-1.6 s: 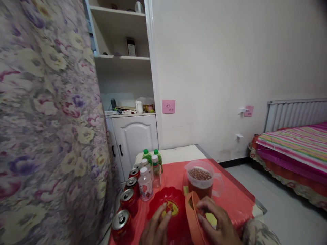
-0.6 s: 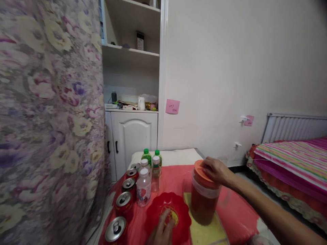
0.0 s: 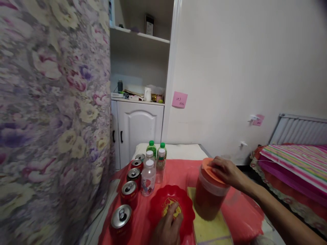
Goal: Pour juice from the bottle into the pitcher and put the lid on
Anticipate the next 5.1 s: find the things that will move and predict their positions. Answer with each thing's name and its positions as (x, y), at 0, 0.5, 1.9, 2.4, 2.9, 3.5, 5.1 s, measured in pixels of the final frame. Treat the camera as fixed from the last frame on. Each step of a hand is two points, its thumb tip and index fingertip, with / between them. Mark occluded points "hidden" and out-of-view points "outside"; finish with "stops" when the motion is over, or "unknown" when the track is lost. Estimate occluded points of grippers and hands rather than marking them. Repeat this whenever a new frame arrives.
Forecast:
left hand: (167, 229)/(181, 216) (176, 223)/(184, 217) (163, 218)/(174, 208) unknown
right hand: (212, 168)/(209, 170) (211, 171)/(207, 172) (242, 209)/(235, 198) (232, 211)/(224, 202) (239, 205)/(229, 195) (232, 180)/(222, 172) (229, 182)/(220, 176)

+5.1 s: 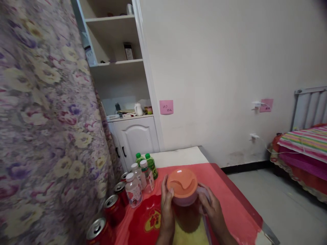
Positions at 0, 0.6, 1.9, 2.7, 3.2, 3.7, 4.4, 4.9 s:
orange pitcher lid: (182, 182) (182, 183) (182, 182) (182, 182) (181, 181) (183, 183) (187, 185) (189, 186)
clear plastic pitcher: (185, 206) (186, 207) (185, 205) (186, 204) (185, 203) (186, 205) (190, 206) (192, 208)
right hand: (200, 193)/(197, 184) (200, 193)/(198, 185) (200, 192)/(197, 183) (203, 193)/(199, 186) (205, 193)/(198, 191) (200, 192)/(198, 185) (202, 193)/(201, 185) (204, 195)/(201, 196)

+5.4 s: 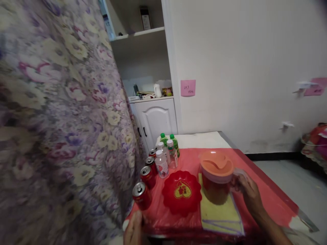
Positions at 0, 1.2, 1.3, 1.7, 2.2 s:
left hand: (141, 213)/(145, 221) (145, 205)/(136, 197) (146, 205)/(136, 196) (151, 203)/(139, 194) (150, 204)/(141, 193)

